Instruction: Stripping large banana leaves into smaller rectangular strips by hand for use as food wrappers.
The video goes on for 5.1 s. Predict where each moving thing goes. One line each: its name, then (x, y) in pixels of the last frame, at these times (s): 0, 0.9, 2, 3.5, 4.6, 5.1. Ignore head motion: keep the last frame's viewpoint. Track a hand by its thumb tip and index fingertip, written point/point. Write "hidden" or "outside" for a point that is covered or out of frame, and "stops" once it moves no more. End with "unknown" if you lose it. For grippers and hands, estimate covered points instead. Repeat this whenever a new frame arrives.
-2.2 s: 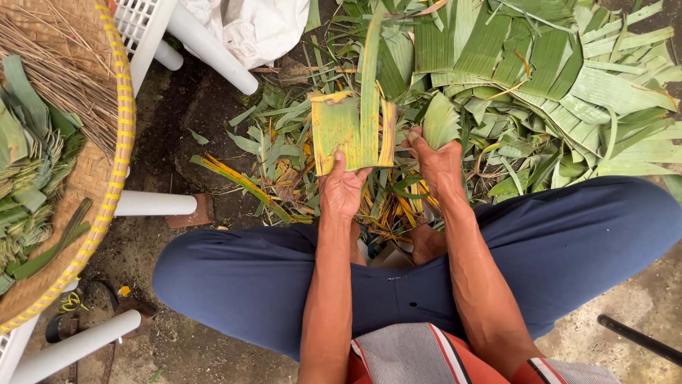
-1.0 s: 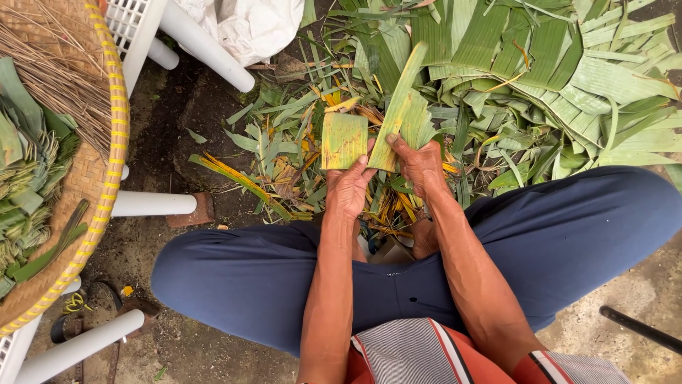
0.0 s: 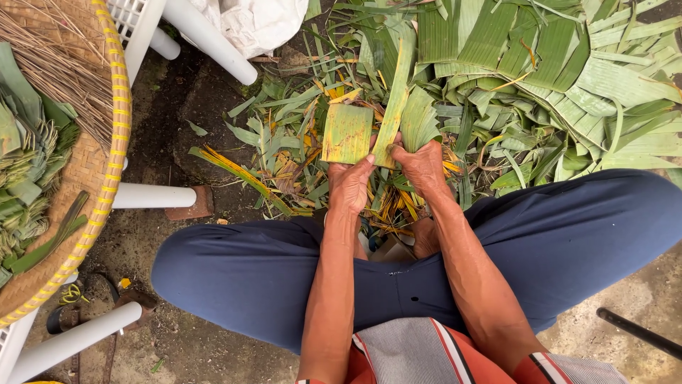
yellow-edged banana leaf piece: (347, 133) (339, 130) (350, 131) (374, 133) (382, 120) (336, 137)
bundle of green leaf strips: (418, 119) (494, 106) (476, 106) (424, 115) (459, 89) (540, 97)
left hand: (383, 156)/(366, 137) (371, 155)/(358, 137) (356, 144)/(364, 129) (363, 149)/(370, 146) (364, 150)/(372, 143) (335, 145)/(346, 135)
right hand: (397, 151)/(399, 146) (457, 96)/(449, 108) (433, 118)/(429, 127) (390, 147)/(395, 147) (424, 93)/(435, 89) (494, 77)/(483, 87)

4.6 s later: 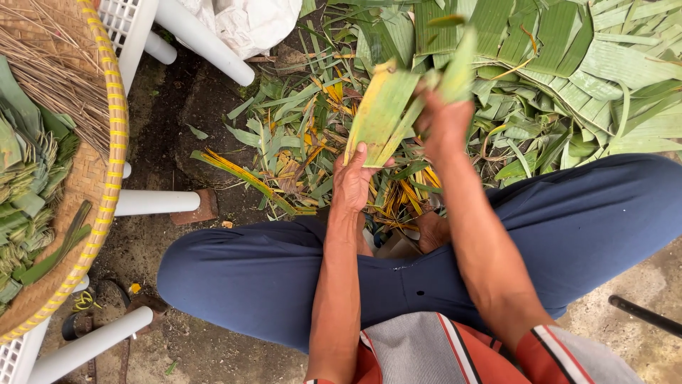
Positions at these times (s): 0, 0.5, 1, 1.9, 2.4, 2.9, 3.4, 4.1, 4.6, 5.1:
yellow-edged banana leaf piece: (379, 115) (334, 133) (344, 142) (338, 138) (336, 112) (333, 46) (371, 63) (384, 69) (378, 63) (397, 83)
bundle of green leaf strips: (456, 80) (540, 83) (449, 98) (416, 105) (473, 54) (422, 24) (423, 39) (434, 44) (431, 43) (483, 21)
left hand: (362, 146)/(370, 138) (333, 142)/(344, 132) (341, 163)/(352, 153) (339, 151)/(353, 140) (341, 117)/(357, 111) (341, 90)/(351, 80) (368, 84)/(376, 78) (383, 87)/(382, 79) (379, 95)/(377, 87) (361, 145)/(347, 132)
right hand: (421, 85)/(432, 81) (492, 66)/(480, 76) (419, 106)/(422, 95) (386, 120)/(393, 129) (433, 60)/(430, 72) (397, 48)/(394, 60) (391, 82)/(395, 81) (403, 94)/(408, 86) (392, 96)/(398, 90) (455, 27)/(461, 25)

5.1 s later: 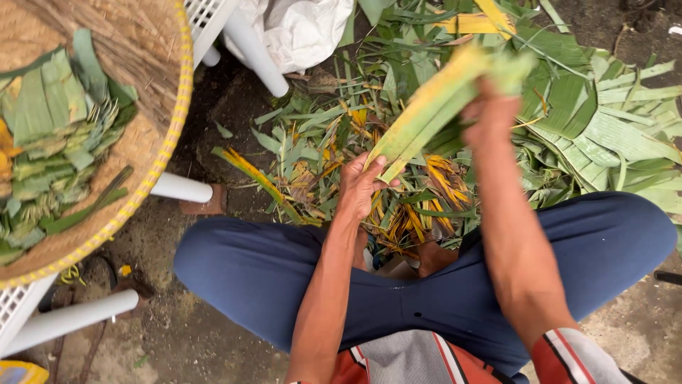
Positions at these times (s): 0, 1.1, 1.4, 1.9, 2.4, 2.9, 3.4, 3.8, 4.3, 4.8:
yellow-edged banana leaf piece: (424, 112) (388, 132) (370, 125) (364, 152) (352, 142) (348, 138) (368, 147) stops
bundle of green leaf strips: (506, 73) (437, 118) (467, 108) (454, 108) (437, 125) (512, 95) (397, 130) (402, 131) stops
left hand: (383, 161)/(370, 149) (391, 141)/(397, 140) (389, 130)/(397, 122) (383, 144)/(402, 146) (372, 146)/(375, 139) (365, 159)/(364, 148) (379, 175)/(381, 163) (364, 155)/(362, 148) (373, 159)/(369, 154) (371, 159)/(368, 158)
right hand: (481, 73)/(486, 73) (415, 136)/(422, 140) (437, 116)/(440, 120) (428, 116)/(427, 122) (406, 133)/(409, 135) (471, 107)/(481, 104) (377, 155)/(382, 155) (378, 165)/(383, 158) (384, 158)/(387, 149) (381, 159)/(387, 156)

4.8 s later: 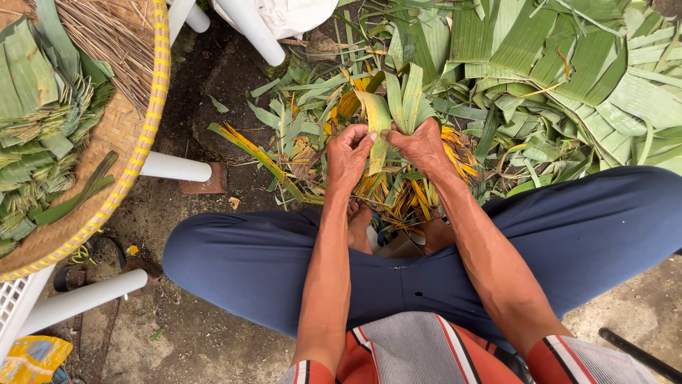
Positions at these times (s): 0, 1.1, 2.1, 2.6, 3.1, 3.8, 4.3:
yellow-edged banana leaf piece: (376, 123) (376, 119) (347, 105) (362, 119) (327, 118) (336, 132) (345, 134)
bundle of green leaf strips: (409, 103) (413, 110) (562, 59) (402, 119) (566, 70) (402, 119) (414, 119)
left hand: (374, 134)/(371, 132) (374, 134)/(376, 134) (345, 135)/(345, 136) (361, 136)/(362, 134) (329, 139)/(330, 140) (341, 140)/(342, 138) (362, 139)/(369, 145)
right hand: (386, 134)/(392, 130) (385, 141)/(399, 144) (517, 67)/(522, 73) (384, 141)/(384, 142) (650, 78)/(656, 51) (382, 138)/(387, 144) (381, 126)/(389, 145)

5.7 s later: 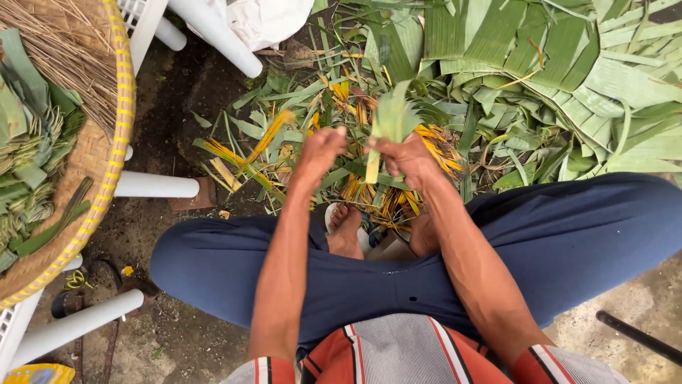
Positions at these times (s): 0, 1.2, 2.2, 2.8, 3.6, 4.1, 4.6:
yellow-edged banana leaf piece: (266, 139) (232, 158) stops
bundle of green leaf strips: (392, 119) (363, 133) (318, 134) (299, 136) (303, 144) (312, 159) (315, 159)
left hand: (343, 130)/(342, 136) (346, 125)/(360, 155) (316, 120)/(336, 120) (288, 116)/(307, 115) (259, 119)/(285, 117) (269, 123)/(296, 126) (279, 123)/(306, 127)
right hand: (365, 135)/(373, 149) (354, 144)/(355, 157) (342, 178)/(331, 177) (338, 174)/(343, 191) (341, 191)/(347, 137) (331, 205)/(332, 163) (331, 205)/(334, 171)

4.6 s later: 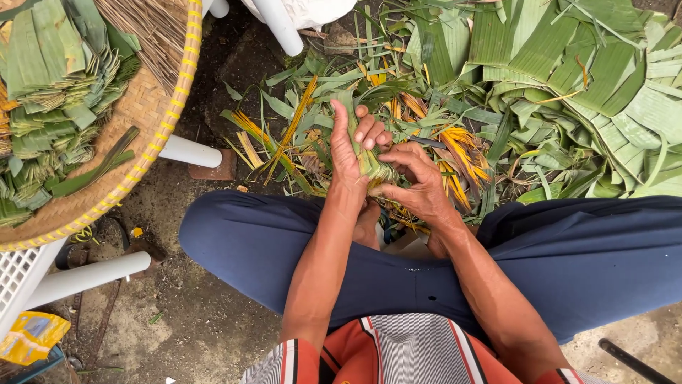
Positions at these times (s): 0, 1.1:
right hand: (373, 192)/(381, 159) (390, 187)/(393, 160)

